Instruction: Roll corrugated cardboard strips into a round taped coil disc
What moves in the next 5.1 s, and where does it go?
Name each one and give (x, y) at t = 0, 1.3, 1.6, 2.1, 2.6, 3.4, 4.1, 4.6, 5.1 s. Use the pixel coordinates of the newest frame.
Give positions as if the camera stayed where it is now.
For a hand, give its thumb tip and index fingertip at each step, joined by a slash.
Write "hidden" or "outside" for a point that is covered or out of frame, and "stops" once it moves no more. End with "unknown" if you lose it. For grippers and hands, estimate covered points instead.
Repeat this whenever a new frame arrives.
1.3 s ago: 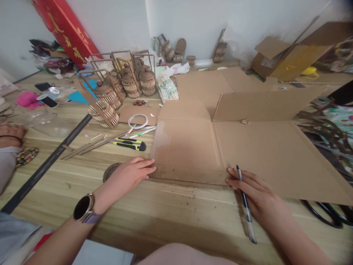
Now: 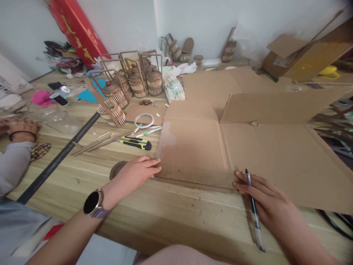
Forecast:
black and clear pen: (254, 210) (254, 210) (254, 203) (254, 204) (255, 209) (185, 189) (179, 188) (176, 189) (188, 190)
left hand: (153, 171)/(160, 170) (151, 172)/(161, 170) (154, 172)/(161, 170) (153, 169)/(155, 175) (164, 163)/(190, 174) (176, 173)/(180, 174) (186, 179)/(175, 179) (183, 174)/(181, 170) (167, 169)/(187, 171)
right hand: (248, 192)/(234, 187) (246, 193)/(234, 186) (248, 195)/(235, 186) (248, 194)/(235, 186) (245, 195)/(234, 186) (165, 184)/(164, 184) (161, 180)/(161, 182) (161, 181)/(160, 183) (170, 183)/(171, 185)

